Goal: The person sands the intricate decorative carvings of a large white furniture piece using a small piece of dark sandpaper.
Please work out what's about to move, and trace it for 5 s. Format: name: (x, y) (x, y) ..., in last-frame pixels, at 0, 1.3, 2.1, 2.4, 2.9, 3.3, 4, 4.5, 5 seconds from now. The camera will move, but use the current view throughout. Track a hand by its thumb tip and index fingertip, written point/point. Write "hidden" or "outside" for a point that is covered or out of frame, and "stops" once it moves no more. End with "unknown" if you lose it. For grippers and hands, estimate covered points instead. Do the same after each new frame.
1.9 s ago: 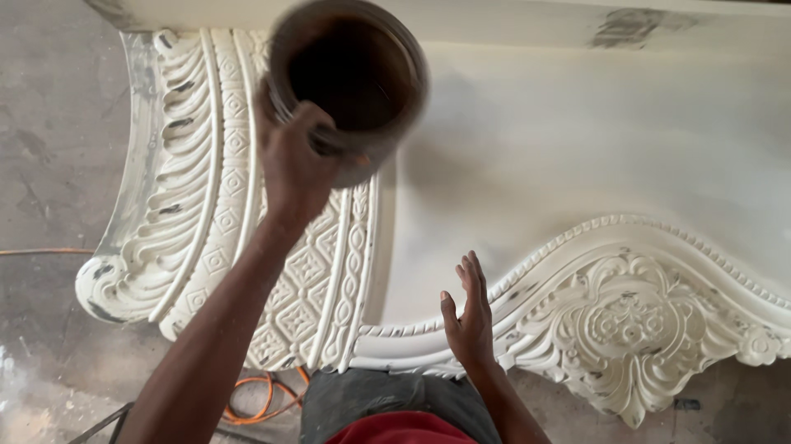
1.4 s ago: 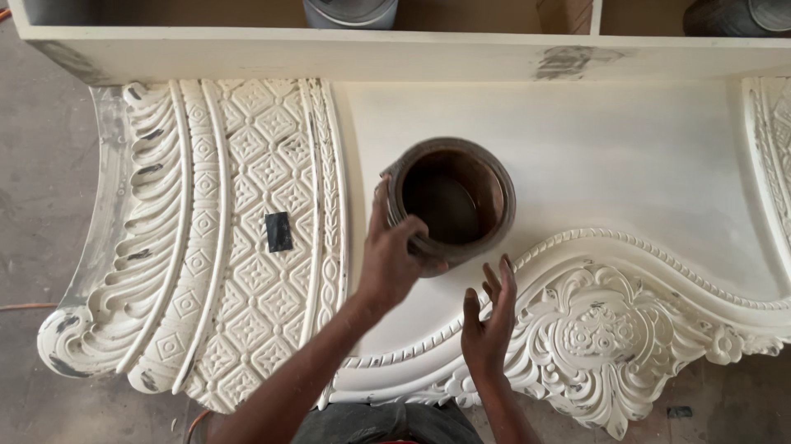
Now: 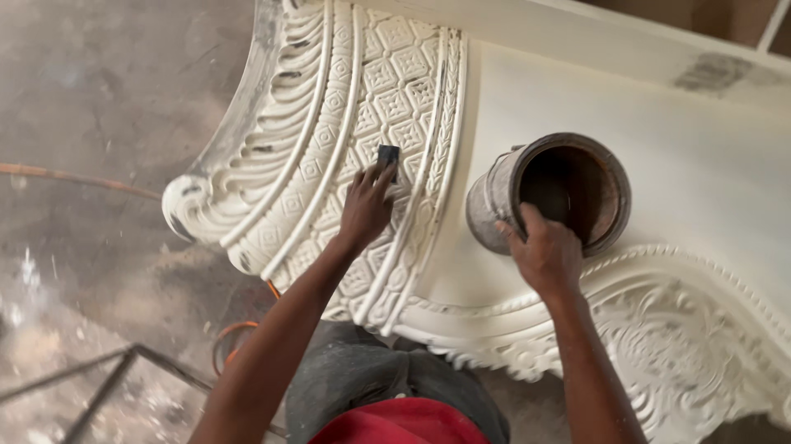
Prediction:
open gray metal can: (550, 197) (581, 259) stops
small dark sandpaper piece: (388, 159) (419, 229) (592, 299) (583, 320) (497, 341) (419, 265) (398, 89) outside outside
left hand: (388, 202)/(392, 166) (418, 228)/(426, 216) (551, 282)/(560, 258) (547, 304)/(549, 288) (477, 322)/(472, 324) (407, 253)/(408, 255) (401, 120)/(406, 124) (368, 132)/(356, 85) (369, 138)/(359, 89)
right hand: (499, 225)/(522, 215) (433, 254)/(437, 246) (581, 303)/(587, 298) (575, 325)/(571, 325) (495, 337)/(495, 331) (440, 279)/(445, 269) (423, 136)/(428, 115) (396, 23)/outside outside

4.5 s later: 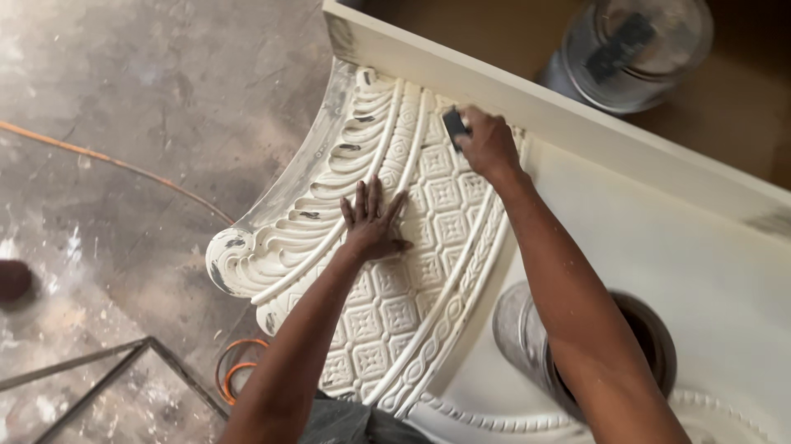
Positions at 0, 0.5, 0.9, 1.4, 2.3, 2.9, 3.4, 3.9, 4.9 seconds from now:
small dark sandpaper piece: (455, 127) (430, 100) (430, 100) (430, 100) hidden hidden hidden hidden hidden
long dark folded sandpaper: (619, 47) (619, 69) (513, 215) (448, 356) (446, 377) (442, 380) (448, 394) (448, 400) (459, 399)
left hand: (408, 247)/(400, 190) (409, 255)/(403, 195) (423, 260)/(418, 203) (439, 339)/(448, 343) (434, 381)/(439, 370) (426, 378)/(433, 362) (428, 388)/(434, 374) (434, 403)/(436, 374) (438, 361)/(439, 354)
right hand: (457, 139)/(460, 112) (605, 75)/(631, 33) (522, 222)/(527, 205) (420, 381)/(458, 335) (427, 411)/(457, 392) (459, 402)/(458, 396) (451, 404)/(470, 385) (459, 404)/(465, 383) (480, 427)/(497, 404)

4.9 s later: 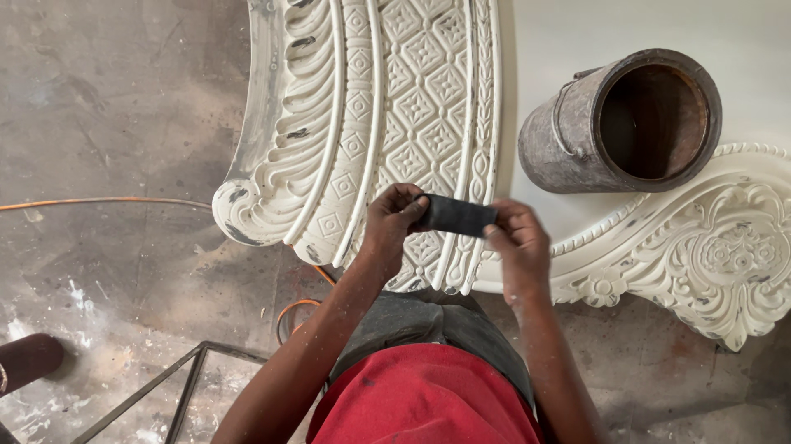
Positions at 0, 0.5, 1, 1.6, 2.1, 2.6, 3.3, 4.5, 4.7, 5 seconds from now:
long dark folded sandpaper: (457, 216) (652, 133) (634, 110) (614, 83) (479, 184) (486, 178) (488, 177) (484, 46) (480, 45) outside
left hand: (425, 200)/(423, 194) (481, 230)/(482, 220) (444, 209)/(455, 194) (444, 187)/(459, 174) (414, 71)/(417, 56) (408, 81)/(415, 64) unknown
right hand: (488, 228)/(493, 202) (649, 130)/(671, 125) (619, 149)/(627, 142) (609, 127)/(598, 103) (465, 210)/(469, 174) (474, 202)/(480, 171) (470, 196)/(481, 169) (453, 71)/(478, 47) (452, 63)/(474, 42) (447, 14)/outside

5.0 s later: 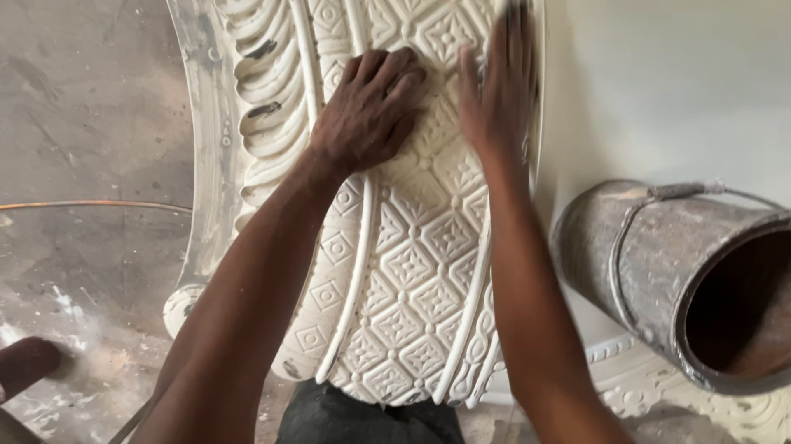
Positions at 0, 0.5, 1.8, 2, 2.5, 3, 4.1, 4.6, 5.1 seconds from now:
long dark folded sandpaper: (513, 12) (509, 93) (502, 114) hidden hidden hidden (461, 375) (472, 395) (477, 339)
left hand: (417, 114)/(417, 71) (417, 104)/(418, 61) (409, 89)/(407, 42) stops
right hand: (462, 62)/(501, 22) (492, 135)/(505, 88) (446, 147)/(492, 109) (440, 4)/outside (446, 22)/outside (448, 13)/outside (407, 390)/(452, 366) (411, 412)/(466, 387) (425, 369)/(471, 336)

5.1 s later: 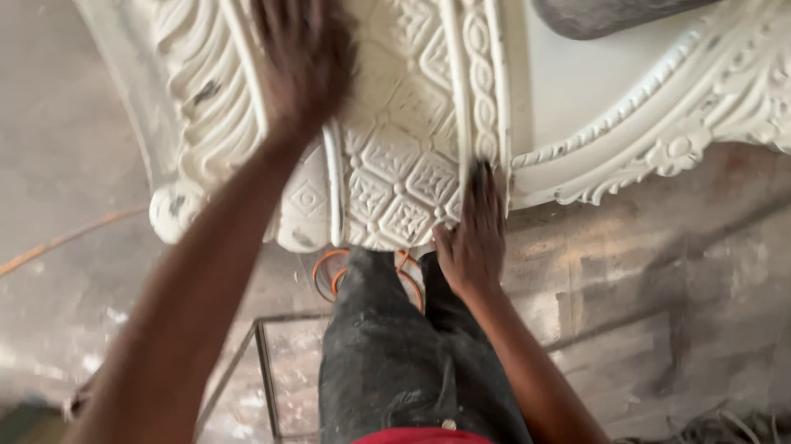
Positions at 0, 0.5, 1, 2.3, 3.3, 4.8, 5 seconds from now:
long dark folded sandpaper: (481, 173) (453, 113) (452, 19) (464, 149) (474, 108) (474, 55) (482, 64)
left hand: (343, 16)/outside (353, 85)/(338, 42) (355, 79)/(333, 38) (339, 69)/(318, 30) (340, 62)/(319, 21) (338, 60)/(316, 16) (339, 58)/(316, 14)
right hand: (435, 221)/(474, 174) (412, 166)/(443, 119) (447, 63)/(445, 19) (462, 168)/(472, 133) (476, 114)/(478, 93) (464, 48)/(468, 39) (469, 59)/(474, 46)

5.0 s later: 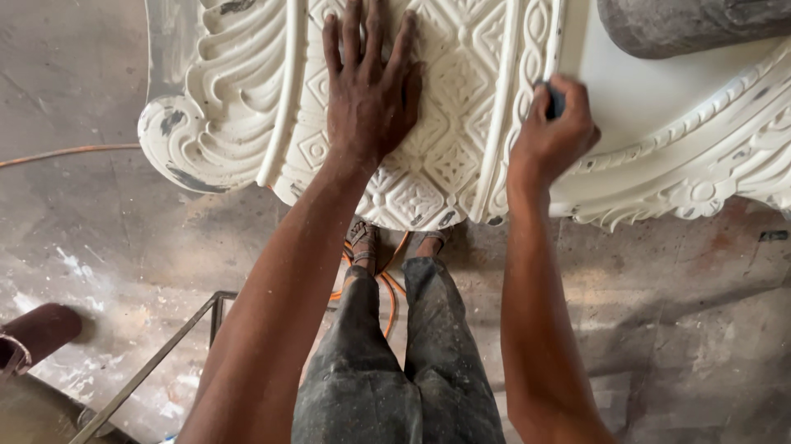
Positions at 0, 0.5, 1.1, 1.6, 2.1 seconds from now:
long dark folded sandpaper: (554, 101) (564, 61) (570, 4) (566, 11) (506, 85)
left hand: (417, 64)/(404, 13) (415, 59)/(404, 5) (415, 62)/(403, 9) (410, 64)/(396, 11) (404, 64)/(388, 13)
right hand: (541, 93)/(550, 81) (554, 51)/(561, 39) outside (567, 33)/outside (518, 81)/(506, 78)

